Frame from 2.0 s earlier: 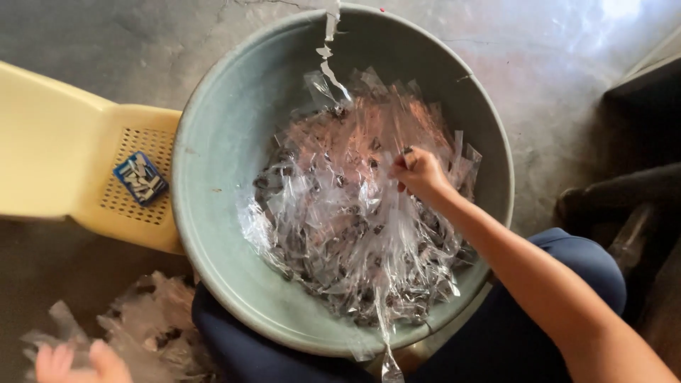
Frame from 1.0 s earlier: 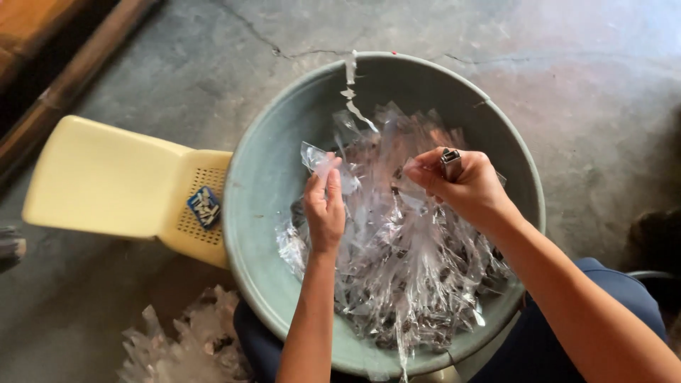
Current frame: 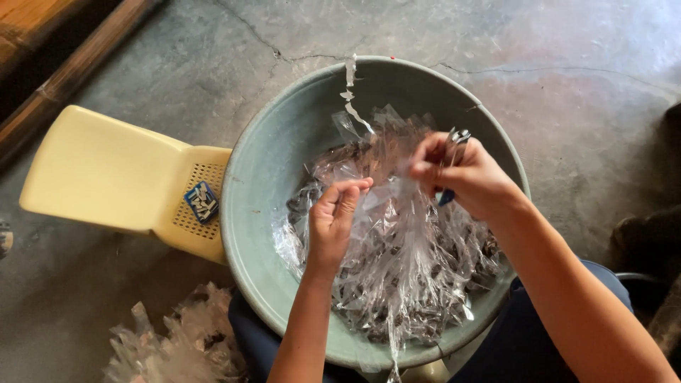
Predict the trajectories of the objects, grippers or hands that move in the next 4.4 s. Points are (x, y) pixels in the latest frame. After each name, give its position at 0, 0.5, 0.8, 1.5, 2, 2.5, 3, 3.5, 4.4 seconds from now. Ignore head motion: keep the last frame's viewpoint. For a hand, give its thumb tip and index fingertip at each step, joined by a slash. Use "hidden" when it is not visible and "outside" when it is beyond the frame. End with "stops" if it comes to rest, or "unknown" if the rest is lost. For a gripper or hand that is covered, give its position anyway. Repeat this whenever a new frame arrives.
small metal and blue stapler: (452, 160) (429, 175) (515, 156) (446, 161) (429, 183) (413, 186) (439, 163) (409, 184) hidden
bunch of clear plastic packets: (400, 191) (401, 207) (439, 185) (409, 186) (387, 212) (388, 222) (390, 198) (393, 216) outside
left hand: (354, 187)/(369, 185) (396, 221)/(402, 197) (393, 218)/(401, 213) (361, 172)/(354, 174) (393, 198)/(375, 204) (377, 243)/(328, 175) (386, 203)/(402, 228) (399, 221)/(403, 238) outside
right hand: (411, 169)/(412, 161) (392, 195)/(402, 189) (458, 167)/(461, 155) (412, 175)/(415, 166) (392, 198)/(392, 191) (385, 212)/(388, 199) (399, 164)/(402, 150) (400, 142)/(393, 180) (402, 286)/(407, 290)

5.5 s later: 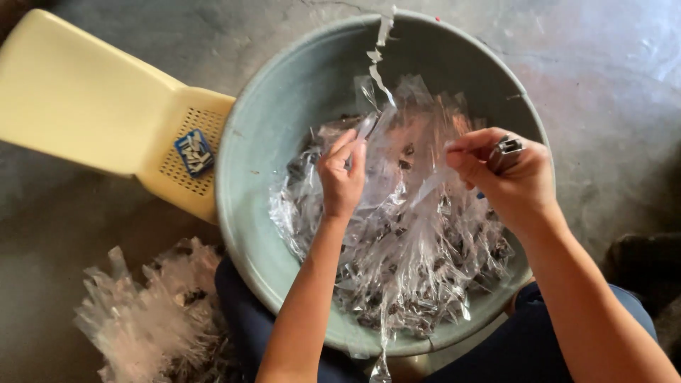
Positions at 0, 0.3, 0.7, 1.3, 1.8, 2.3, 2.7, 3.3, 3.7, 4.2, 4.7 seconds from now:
small metal and blue stapler: (502, 157) (487, 168) (503, 168) (572, 155) (490, 161) (475, 167) (488, 161) (546, 146) (516, 158) (518, 170) (510, 161)
bunch of clear plastic packets: (432, 181) (434, 194) (439, 195) (473, 162) (437, 179) (428, 207) (440, 191) (453, 163) (434, 184) (435, 194) (427, 178)
left hand: (359, 145)/(362, 140) (406, 167)/(413, 163) (449, 212)/(455, 196) (386, 165)/(363, 151) (401, 152)/(387, 146) (423, 169)/(408, 174) (420, 176)/(413, 181) (418, 199)/(417, 188) (392, 203)/(398, 181) (374, 234)/(379, 225) (320, 223)/(314, 223)
right hand: (452, 157)/(454, 151) (439, 173)/(438, 147) (451, 167)/(453, 161) (506, 151)/(513, 146) (446, 168)/(444, 145) (429, 176)/(429, 164) (440, 168)/(439, 148) (495, 147)/(492, 112) (465, 163)/(466, 155) (485, 168)/(497, 152) (457, 164)/(466, 159)

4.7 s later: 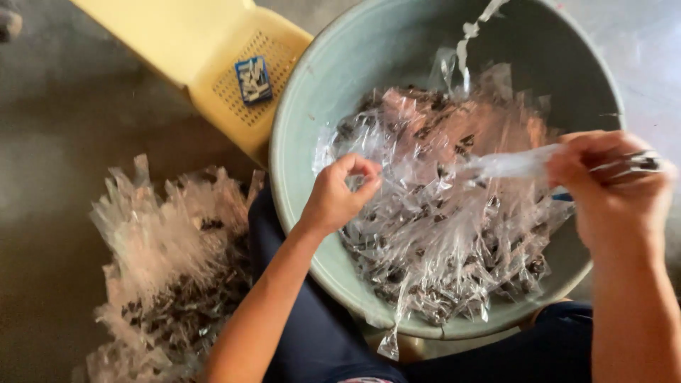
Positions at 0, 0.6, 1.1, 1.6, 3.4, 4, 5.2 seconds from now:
small metal and blue stapler: (617, 170) (561, 180) (568, 183) (600, 154) (566, 147) (641, 158) (561, 147)
bunch of clear plastic packets: (511, 166) (495, 190) (485, 190) (498, 175) hidden hidden hidden
bunch of clear plastic packets: hidden hidden hidden hidden hidden (557, 176) (506, 166)
left hand: (376, 182)/(371, 181) (495, 173)/(521, 112) (471, 204)/(511, 133) (491, 183)/(483, 219) (114, 230)/(87, 219) (438, 134)/(441, 108) (464, 137)/(459, 129)
right hand: (551, 159)/(566, 156) (499, 186)/(505, 170) (499, 187)/(507, 175) (576, 117)/(573, 107) (571, 75)/(576, 92) (610, 125)/(592, 145) (512, 133)/(516, 131)

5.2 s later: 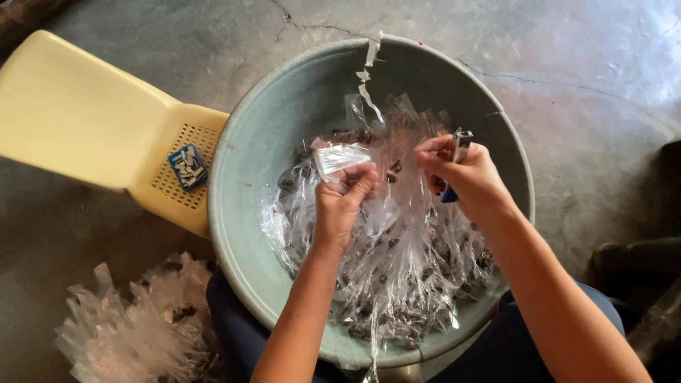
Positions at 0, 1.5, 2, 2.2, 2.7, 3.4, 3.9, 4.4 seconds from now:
small metal and blue stapler: (456, 159) (465, 171) (460, 179) (460, 179) (470, 167) (471, 158) (464, 168) (469, 174)
bunch of clear plastic packets: (421, 186) (412, 191) (413, 202) (410, 200) (420, 200) (408, 168) (411, 193) (410, 203)
left hand: (377, 173)/(373, 167) (365, 169)/(401, 172) (399, 204)/(415, 184) (382, 203)/(402, 171) (437, 228)/(439, 229) (317, 204)/(317, 207) (342, 169)/(350, 154) (406, 197)/(405, 189)
right hand: (415, 158)/(419, 155) (424, 183)/(425, 167) (427, 196)/(412, 163) (426, 199)/(410, 165) (425, 182)/(432, 168) (429, 161)/(435, 159) (423, 177)/(430, 168) (425, 185)/(423, 167)

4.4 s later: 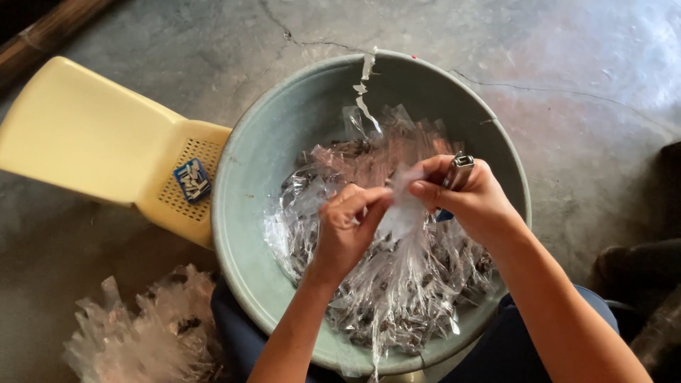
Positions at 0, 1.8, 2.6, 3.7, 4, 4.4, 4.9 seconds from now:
small metal and blue stapler: (455, 180) (426, 207) (472, 161) (503, 163) (490, 167) (433, 184) (499, 167)
bunch of clear plastic packets: (400, 209) (109, 356) hidden hidden hidden hidden hidden
bunch of clear plastic packets: hidden hidden (427, 177) (427, 179) (428, 175) (397, 208) (413, 182)
left hand: (396, 202)/(395, 195) (137, 348)/(103, 346) (370, 183)/(374, 185) (345, 208)/(345, 186) (346, 213)/(343, 213) (376, 190)/(365, 183) (375, 209)/(375, 205)
right hand: (413, 190)/(412, 174) (416, 218)/(418, 213) (433, 166)/(435, 157) (453, 167)/(459, 159) (441, 169)/(446, 162) (400, 195)/(395, 179) (447, 174)/(452, 166)

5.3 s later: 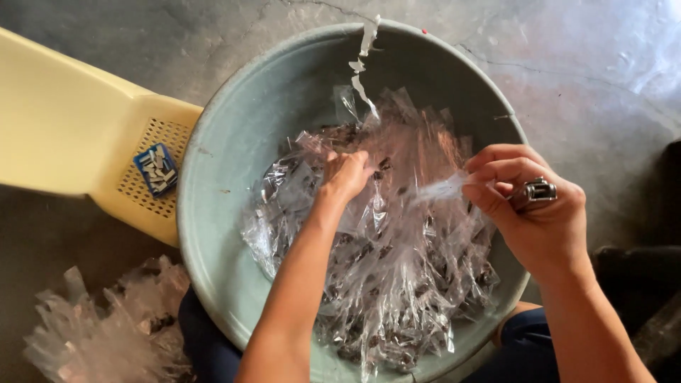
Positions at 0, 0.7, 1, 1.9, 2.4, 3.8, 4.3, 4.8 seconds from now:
small metal and blue stapler: (533, 196) (480, 195) (510, 182) (471, 190) (423, 217) (435, 225) (424, 242) (452, 241)
bunch of clear plastic packets: (441, 189) (425, 220) (424, 216) (193, 296) (115, 323) hidden hidden hidden
bunch of clear plastic packets: hidden hidden hidden hidden hidden (381, 254) (378, 266) (386, 279)
left hand: (374, 171)/(368, 171) (430, 224)/(445, 229) (422, 229)/(433, 260) (235, 332)/(243, 315) (133, 315)/(99, 314) (389, 244)/(374, 229) (380, 265)/(368, 255) (382, 294)/(377, 266)
right hand: (469, 187)/(475, 186) (432, 204)/(440, 194) (464, 163)/(472, 146) (453, 158)/(451, 186) (412, 228)/(418, 225) (398, 238)/(397, 223) (390, 257)/(387, 239) (397, 251)/(401, 234)

